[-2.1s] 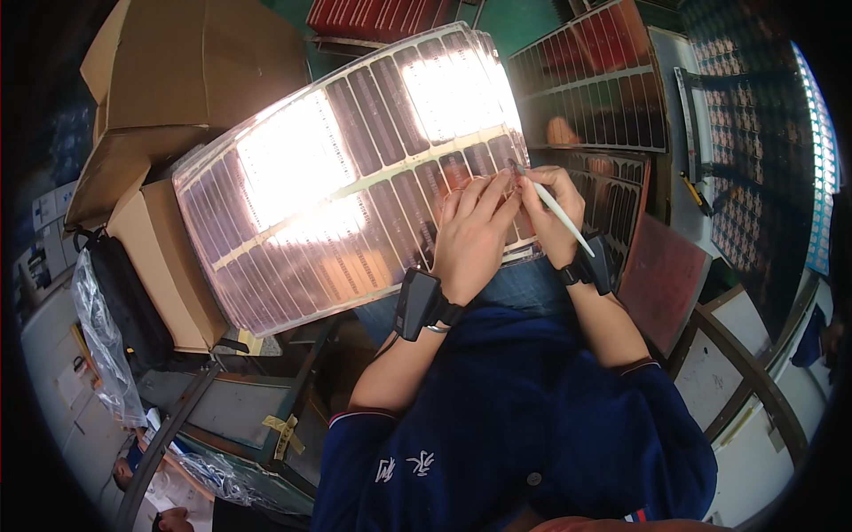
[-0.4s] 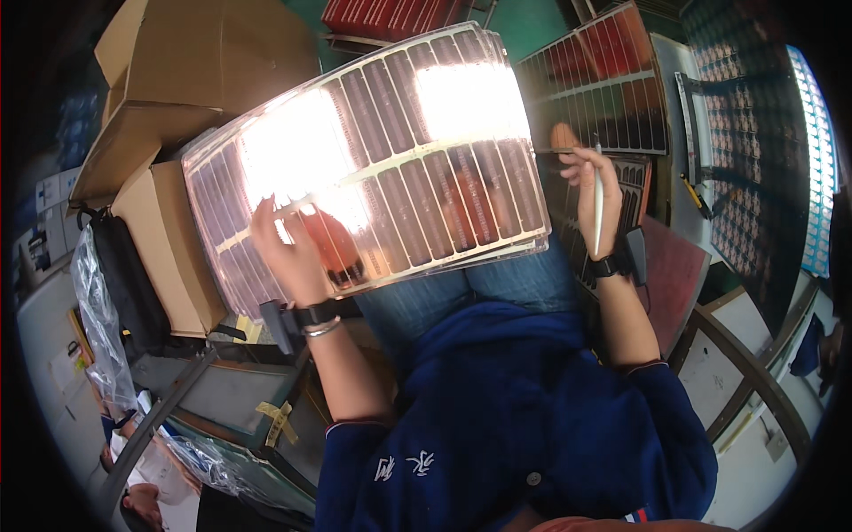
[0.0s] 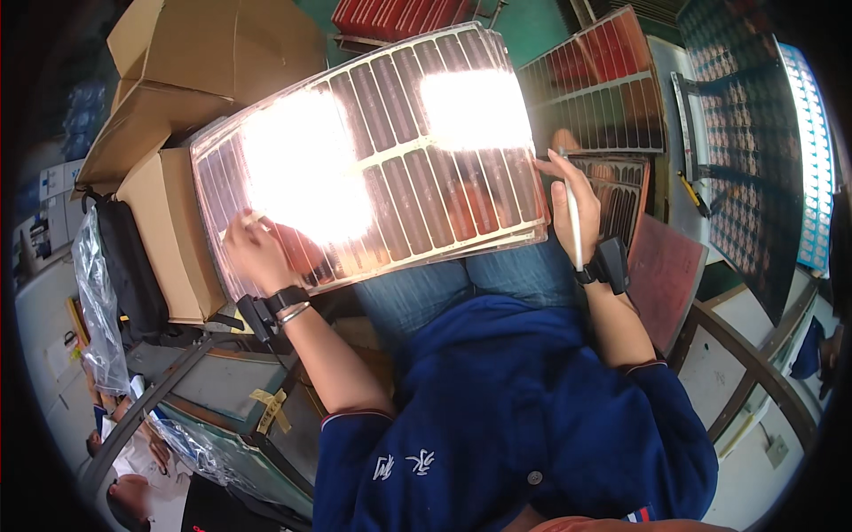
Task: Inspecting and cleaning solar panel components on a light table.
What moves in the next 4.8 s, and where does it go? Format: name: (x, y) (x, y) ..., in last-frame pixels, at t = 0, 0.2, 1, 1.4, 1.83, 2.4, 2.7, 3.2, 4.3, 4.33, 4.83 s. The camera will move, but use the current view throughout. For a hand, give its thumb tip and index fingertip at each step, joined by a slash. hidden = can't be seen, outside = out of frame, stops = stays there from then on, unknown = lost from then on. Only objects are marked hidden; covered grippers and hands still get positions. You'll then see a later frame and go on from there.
white-handled craft knife: (574, 215) (578, 225) (564, 218) (562, 221) stops
left hand: (255, 228)/(242, 213) (364, 203)/(368, 180) (518, 214)/(528, 195) stops
right hand: (555, 180)/(549, 159) (552, 191)/(547, 174) (538, 194)/(544, 185) (536, 193)/(542, 185) (538, 193)/(543, 186) (537, 193)/(544, 187) (535, 195)/(541, 187) (536, 191)/(541, 183) (536, 194)/(541, 187) (535, 194)/(540, 186) (533, 198)/(534, 184)

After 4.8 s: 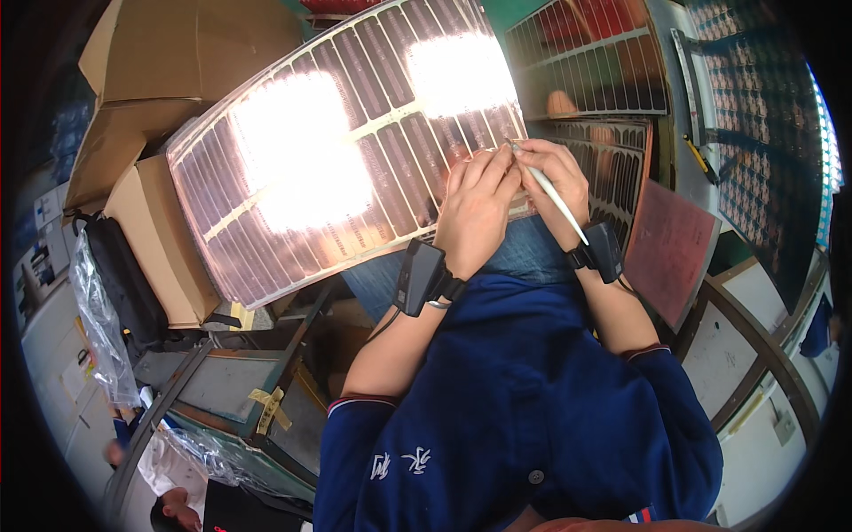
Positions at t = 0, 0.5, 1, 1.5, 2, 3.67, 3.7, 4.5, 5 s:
white-handled craft knife: (554, 196) (557, 190) (558, 188) (558, 189) (557, 190) (599, 168) (599, 168) (549, 191) (531, 226)
shiny copper patterned panel: (347, 137) (349, 136) (346, 138) (345, 139) (347, 137) (331, 147) (333, 147) (339, 145) (342, 152)
left hand: (506, 194)/(515, 168) (505, 188)/(515, 167) (506, 190)/(516, 167) (504, 192)/(515, 166) (507, 191)/(516, 170) (309, 228)/(294, 210) (290, 234)/(273, 221) (232, 256)/(217, 257) (215, 255)/(210, 259)

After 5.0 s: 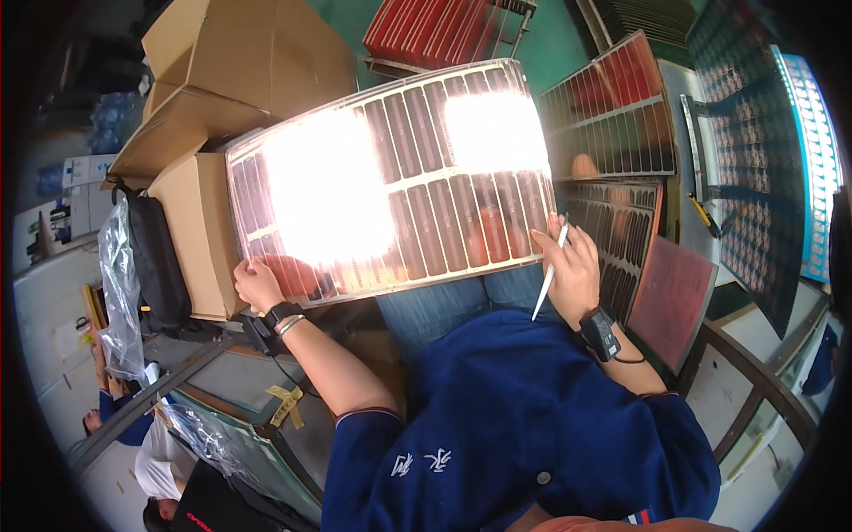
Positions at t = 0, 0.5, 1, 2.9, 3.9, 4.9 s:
white-handled craft knife: (550, 269) (591, 228) (628, 193) hidden hidden hidden
shiny copper patterned panel: (393, 186) (370, 185) (410, 176) (440, 140) (459, 154) (462, 163)
left hand: (252, 258)/(246, 262) (216, 263)/(232, 266) (236, 251)/(248, 256) (302, 232)/(312, 209) (290, 237)/(305, 215) (283, 238)/(299, 211)
right hand: (554, 256)/(543, 232) (581, 205)/(585, 182) (611, 162)/(597, 152) (680, 135)/(674, 125) (693, 153)/(685, 139) (688, 154)/(684, 137)

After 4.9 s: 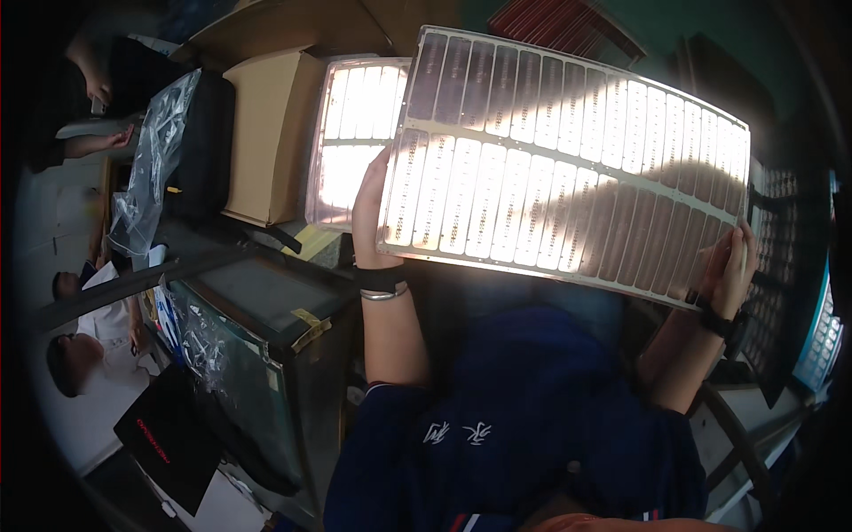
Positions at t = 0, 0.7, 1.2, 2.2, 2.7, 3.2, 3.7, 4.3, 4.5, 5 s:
white-handled craft knife: hidden hidden (736, 254) (728, 263) (655, 253) (649, 275) stops
shiny copper patterned panel: (579, 162) (580, 159) (575, 184) (597, 172) (513, 168) (526, 166) (513, 168) stops
left hand: (389, 159)/(409, 142) (385, 168)/(392, 151) (378, 171)/(374, 152) (342, 166)/(342, 148) (302, 170)/(298, 160) (581, 262)/(604, 244) (587, 293)/(613, 268) (586, 287)/(613, 265) stops
right hand: (741, 231)/(741, 217) (740, 230)/(738, 216) (724, 229)/(719, 210) (722, 240)/(714, 218) (648, 228)/(642, 208) (636, 250)/(638, 239) (624, 244)/(630, 242) stops

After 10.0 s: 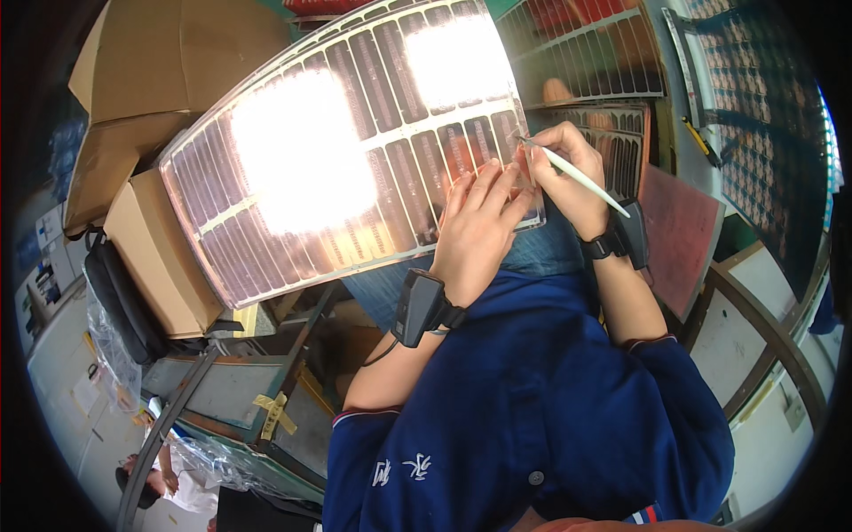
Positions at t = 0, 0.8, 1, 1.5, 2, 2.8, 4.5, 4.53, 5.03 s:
white-handled craft knife: (575, 173) (581, 192) (579, 194) (571, 214) (566, 215) (566, 211) (575, 202) stops
right hand: (536, 151)/(540, 143) (541, 167)/(544, 159) (541, 168)/(544, 158) (539, 188)/(546, 178) (535, 187)/(543, 179) (538, 185)/(543, 178) (540, 177)/(545, 171) stops

